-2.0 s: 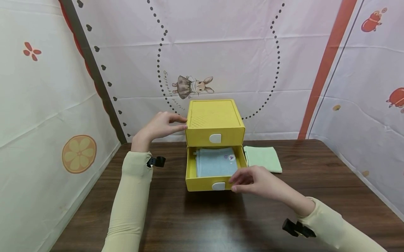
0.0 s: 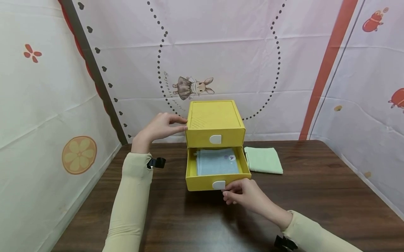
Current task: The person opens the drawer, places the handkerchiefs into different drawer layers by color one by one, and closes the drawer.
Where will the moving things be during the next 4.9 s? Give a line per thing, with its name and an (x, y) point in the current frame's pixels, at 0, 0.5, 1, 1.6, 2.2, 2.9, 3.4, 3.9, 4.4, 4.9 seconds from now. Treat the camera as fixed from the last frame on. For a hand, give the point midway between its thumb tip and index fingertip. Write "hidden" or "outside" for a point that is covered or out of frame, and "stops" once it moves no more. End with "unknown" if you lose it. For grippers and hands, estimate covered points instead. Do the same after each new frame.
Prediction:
yellow drawer with white handle: (218, 179) (218, 174) (217, 170) (216, 166) (216, 161) (215, 157) stops
right hand: (220, 195) (219, 190) (219, 183) (218, 177) (217, 171) (216, 165) (216, 163) (216, 161) (216, 161) (217, 166)

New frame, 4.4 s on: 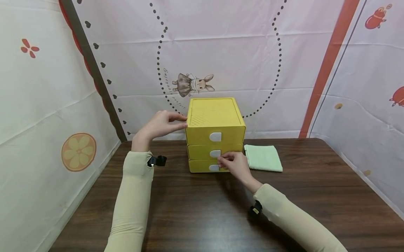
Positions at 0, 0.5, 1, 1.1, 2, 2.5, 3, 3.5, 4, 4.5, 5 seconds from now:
yellow drawer with white handle: (215, 166) (215, 166) (215, 166) (215, 166) (214, 166) (215, 167) (214, 170) (214, 173) (214, 175) (215, 178) (215, 181)
right hand: (216, 159) (216, 164) (216, 167) (216, 168) (215, 173) (215, 174) (216, 178) (217, 185) (218, 191) (219, 197) (219, 202)

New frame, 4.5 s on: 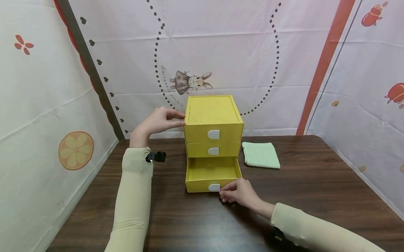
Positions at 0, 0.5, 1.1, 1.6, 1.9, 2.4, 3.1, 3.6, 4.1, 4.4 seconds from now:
right hand: (217, 194) (218, 199) (219, 204) (219, 207) (220, 208) (228, 211) (244, 203) (254, 186) (262, 171) (266, 164)

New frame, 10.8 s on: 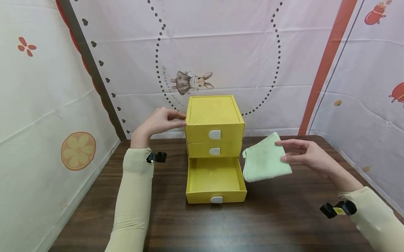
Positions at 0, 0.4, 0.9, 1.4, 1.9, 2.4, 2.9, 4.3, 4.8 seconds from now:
light green folded handkerchief: (266, 160) (260, 162) (250, 165) (242, 166) (234, 168) (227, 169) (223, 172) (219, 176) (216, 177)
right hand: (277, 152) (270, 154) (260, 157) (250, 157) (241, 159) (232, 161) (227, 165) (226, 174) (224, 174)

